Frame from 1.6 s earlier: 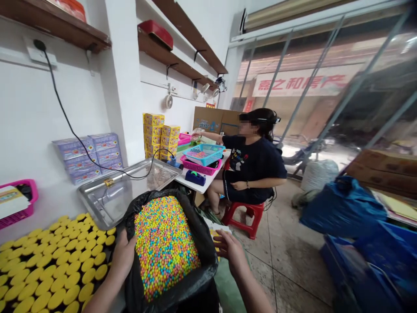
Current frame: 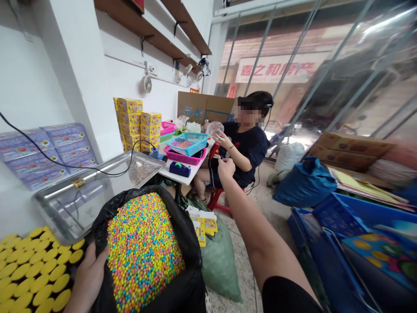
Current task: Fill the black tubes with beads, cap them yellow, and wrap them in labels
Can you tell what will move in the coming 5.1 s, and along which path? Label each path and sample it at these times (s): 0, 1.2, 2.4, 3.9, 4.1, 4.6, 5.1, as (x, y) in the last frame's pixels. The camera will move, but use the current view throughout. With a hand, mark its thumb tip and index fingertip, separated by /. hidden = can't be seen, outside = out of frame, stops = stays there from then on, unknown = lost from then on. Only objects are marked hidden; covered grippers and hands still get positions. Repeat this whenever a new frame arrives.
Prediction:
clear plastic cup: (215, 130) (151, 191) hidden (147, 216) (148, 217) (148, 217) (151, 212)
left hand: (106, 242)/(105, 235) (110, 243)/(109, 235) (110, 241)/(105, 232) (128, 241)/(124, 224) (128, 240)/(125, 224) (128, 239)/(125, 224) (131, 239)/(126, 226)

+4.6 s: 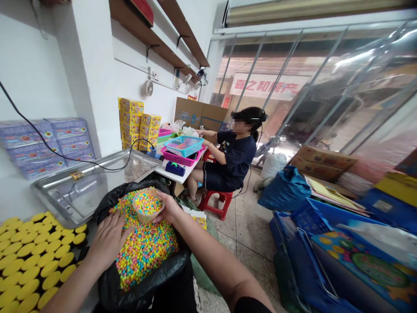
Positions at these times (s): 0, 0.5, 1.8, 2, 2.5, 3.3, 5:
clear plastic cup: (148, 206) (152, 201) (196, 193) (198, 193) (200, 195) (205, 195) (235, 185)
left hand: (128, 226)/(124, 214) (131, 226)/(125, 215) (130, 228)/(124, 215) (129, 228)/(124, 215) (129, 228)/(124, 215) (128, 231)/(123, 217) (128, 235)/(124, 218)
right hand: (157, 193)/(147, 199) (161, 189)/(151, 198) (204, 183)/(194, 189) (206, 184)/(196, 189) (208, 185)/(199, 190) (212, 187)/(203, 192) (244, 178)/(235, 181)

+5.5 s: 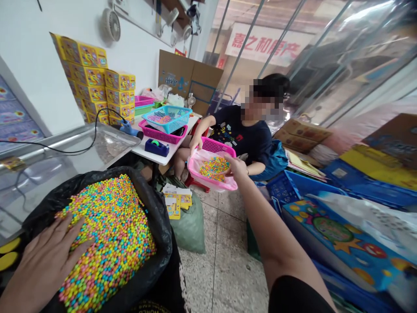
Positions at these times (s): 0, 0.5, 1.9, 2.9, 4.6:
clear plastic cup: (221, 164) (219, 161) (119, 213) (208, 162) hidden
black-lined basket of colorful beads: (105, 242) (108, 239) (103, 244) (103, 236) (99, 251)

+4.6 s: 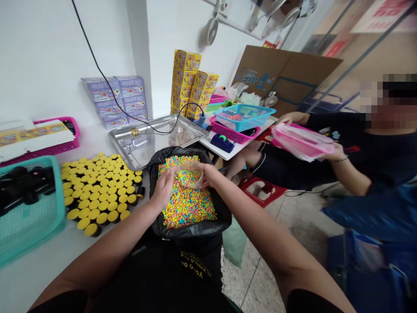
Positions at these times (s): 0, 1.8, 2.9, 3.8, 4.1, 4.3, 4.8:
clear plastic cup: hidden (303, 162) (179, 174) (141, 147) stops
left hand: (172, 172)/(179, 167) (175, 177)/(169, 173) (174, 175)/(177, 176) (139, 137)/(138, 139) unknown

